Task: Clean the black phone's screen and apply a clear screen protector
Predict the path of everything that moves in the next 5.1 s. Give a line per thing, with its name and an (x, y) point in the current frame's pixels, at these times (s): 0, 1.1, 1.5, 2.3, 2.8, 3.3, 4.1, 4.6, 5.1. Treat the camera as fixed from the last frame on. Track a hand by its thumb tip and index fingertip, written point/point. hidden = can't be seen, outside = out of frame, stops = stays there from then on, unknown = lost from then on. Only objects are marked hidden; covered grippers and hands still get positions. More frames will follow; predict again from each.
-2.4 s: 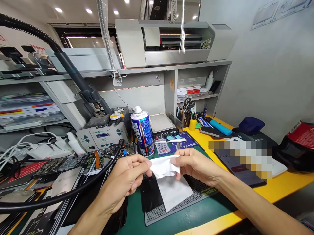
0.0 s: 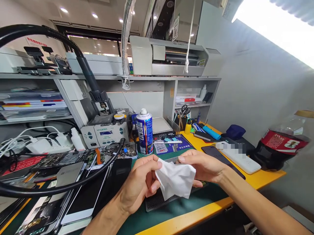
white cleaning wipe: (175, 179) (170, 160) (171, 159) (169, 178) (170, 175) (159, 165) (167, 167) (164, 164) (194, 134)
left hand: (163, 162)/(158, 168) (166, 161)/(161, 151) (163, 161)/(162, 160) (169, 167)/(165, 179) (171, 169)/(166, 176) (160, 153)/(157, 161) (158, 161)/(162, 166) (167, 165)/(162, 163) (168, 164)/(159, 159)
right hand: (179, 157)/(188, 172) (179, 154)/(175, 146) (176, 158)/(174, 154) (175, 168)/(170, 166) (174, 163)/(163, 158) (163, 156)/(161, 165) (171, 161)/(165, 155) (167, 167)/(162, 161) (193, 136)/(194, 139)

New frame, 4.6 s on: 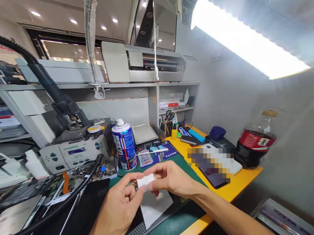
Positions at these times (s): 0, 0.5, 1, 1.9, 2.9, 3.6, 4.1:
white cleaning wipe: (146, 181) (179, 140) (187, 129) (192, 134) stops
white cleaning wipe: (156, 206) (156, 206) (156, 206) (147, 189) (140, 199) (149, 199) (153, 198)
left hand: (148, 183)/(145, 179) (149, 182)/(141, 175) (137, 185)/(139, 188) (135, 184)/(137, 188) (129, 200)/(139, 204) (127, 229)/(131, 194) (127, 226)/(131, 194)
right hand: (147, 187)/(144, 178) (178, 143)/(180, 145) (183, 134)/(185, 134) (159, 173)/(158, 175) (155, 224)/(143, 203) outside/(154, 195) outside/(156, 197)

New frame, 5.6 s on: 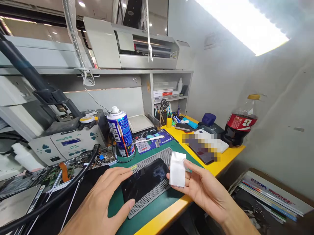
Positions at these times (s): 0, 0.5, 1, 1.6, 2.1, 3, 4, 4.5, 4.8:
white cleaning wipe: (178, 170) (162, 180) (159, 198) (154, 199) (149, 210) (147, 212) (121, 139) (125, 141) (124, 139)
left hand: (131, 197)/(134, 175) (161, 176)/(159, 183) (149, 193)/(158, 196) (157, 199)/(153, 186) (141, 215)/(145, 215) (149, 205)/(139, 199) (125, 142)/(123, 140) (122, 143)/(126, 143) (122, 138)/(123, 140)
right hand: (182, 161)/(176, 159) (169, 168)/(155, 167) (163, 183)/(156, 179) (152, 207)/(150, 198) (154, 208)/(147, 207) (146, 218)/(146, 207) (119, 142)/(122, 140) (126, 144)/(123, 143) (124, 150)/(121, 142)

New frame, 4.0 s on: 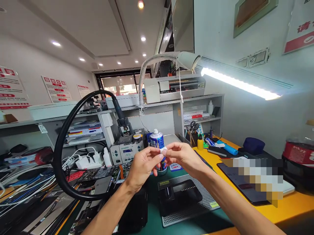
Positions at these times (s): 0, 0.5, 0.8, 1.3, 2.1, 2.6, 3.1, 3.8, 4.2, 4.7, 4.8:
white cleaning wipe: (163, 152) (165, 154) (164, 153) (164, 130) (159, 130) (158, 130) (158, 130) (175, 169) (179, 189) (178, 189) (174, 191)
left hand: (166, 155)/(163, 153) (164, 155)/(165, 155) (162, 152)/(163, 154) (157, 136)/(156, 133) (158, 138)/(158, 130) (158, 138)/(159, 130) (158, 138)/(158, 130) (157, 169)/(159, 163) (165, 196)/(168, 193) (159, 194)/(164, 193) (159, 195)/(164, 195)
right hand: (163, 153)/(163, 153) (166, 156)/(164, 155) (165, 160)/(162, 154) (162, 131)/(162, 134) (158, 128)/(159, 131) (157, 128)/(158, 131) (158, 129)/(158, 131) (174, 169)/(175, 170) (180, 181)/(179, 179) (183, 189)/(181, 193) (187, 191)/(179, 196)

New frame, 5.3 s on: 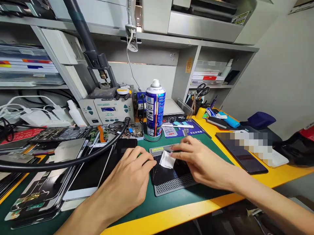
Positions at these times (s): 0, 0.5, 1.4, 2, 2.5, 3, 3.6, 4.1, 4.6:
white cleaning wipe: (167, 160) (168, 159) (168, 165) (156, 169) (159, 171) (164, 172) (174, 169) (187, 165) (181, 155)
left hand: (147, 171)/(158, 168) (155, 183)/(158, 160) (138, 178)/(156, 161) (132, 174)/(152, 157) (134, 176)/(154, 160) (138, 178)/(157, 169) (143, 179)/(160, 171) (145, 178)/(161, 171) (147, 178)/(160, 167)
right hand: (188, 163)/(168, 160) (175, 192)/(164, 166) (170, 198)/(164, 169) (159, 197)/(149, 174) (162, 196)/(155, 171) (160, 202)/(164, 175) (171, 195)/(172, 172) (183, 188)/(181, 168) (178, 177)/(174, 157)

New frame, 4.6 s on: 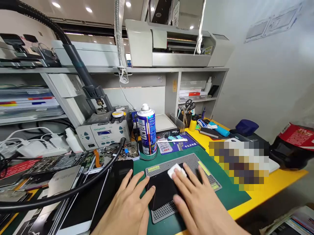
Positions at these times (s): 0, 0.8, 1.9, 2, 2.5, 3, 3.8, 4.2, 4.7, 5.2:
white cleaning wipe: (176, 172) (165, 173) (152, 196) (148, 188) (156, 176) (171, 184) (177, 178) (173, 183) (146, 100) (146, 105)
left hand: (144, 202)/(157, 188) (158, 227)/(164, 185) (134, 203)/(140, 206) (133, 201)/(141, 202) (135, 190)/(142, 195) (154, 202)/(153, 192) (154, 201)/(152, 186) (154, 201)/(152, 188) (152, 121)/(137, 112) (150, 120)/(142, 117)
right hand: (175, 197)/(170, 175) (175, 193)/(160, 175) (150, 223)/(142, 199) (148, 217)/(141, 192) (159, 207)/(154, 182) (170, 209)/(167, 188) (176, 201)/(174, 180) (178, 188)/(173, 190) (147, 96)/(148, 100) (145, 102)/(145, 103)

